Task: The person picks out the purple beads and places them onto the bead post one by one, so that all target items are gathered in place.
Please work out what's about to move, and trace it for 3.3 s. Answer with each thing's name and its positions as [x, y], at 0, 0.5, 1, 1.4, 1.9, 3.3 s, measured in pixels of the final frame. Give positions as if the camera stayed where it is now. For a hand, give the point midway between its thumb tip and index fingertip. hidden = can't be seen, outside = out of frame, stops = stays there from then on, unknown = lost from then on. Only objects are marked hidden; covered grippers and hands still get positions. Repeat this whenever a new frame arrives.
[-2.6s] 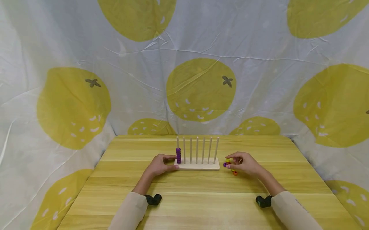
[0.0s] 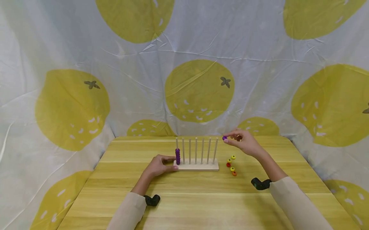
purple bead: [224, 138] [209, 130] [189, 132] [180, 135] [177, 135] [178, 147]
right hand: [220, 140] [204, 133] [185, 134] [175, 137] stops

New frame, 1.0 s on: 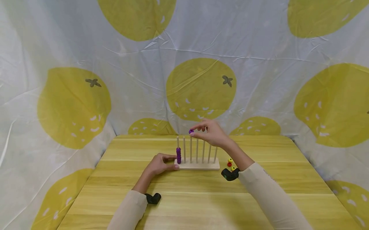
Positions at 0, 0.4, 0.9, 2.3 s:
purple bead: [191, 131] [181, 134] [178, 134] [179, 147]
right hand: [186, 134] [176, 136] stops

